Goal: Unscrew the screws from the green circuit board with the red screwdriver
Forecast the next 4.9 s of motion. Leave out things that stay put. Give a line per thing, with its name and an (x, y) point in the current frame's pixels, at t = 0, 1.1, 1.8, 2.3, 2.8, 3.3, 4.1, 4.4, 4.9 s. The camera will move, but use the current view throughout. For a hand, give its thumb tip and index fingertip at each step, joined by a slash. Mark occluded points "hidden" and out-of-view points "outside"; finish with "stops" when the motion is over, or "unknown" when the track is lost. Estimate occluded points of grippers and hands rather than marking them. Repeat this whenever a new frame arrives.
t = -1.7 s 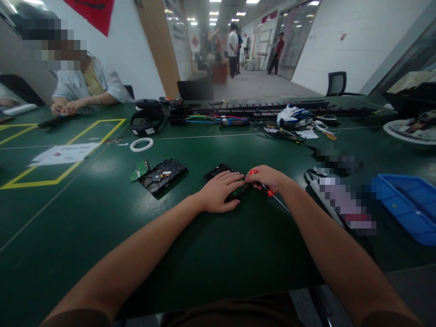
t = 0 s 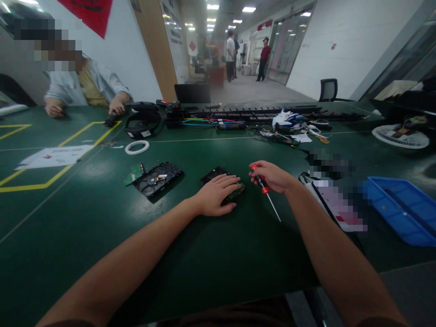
red and black screwdriver: (263, 186) (263, 156) (260, 158) stops
right hand: (251, 175)/(250, 168) (255, 163)/(273, 129) (252, 164)/(267, 133) (252, 164)/(266, 134) (250, 166)/(261, 134) (252, 165)/(260, 134) (254, 162)/(266, 131) stops

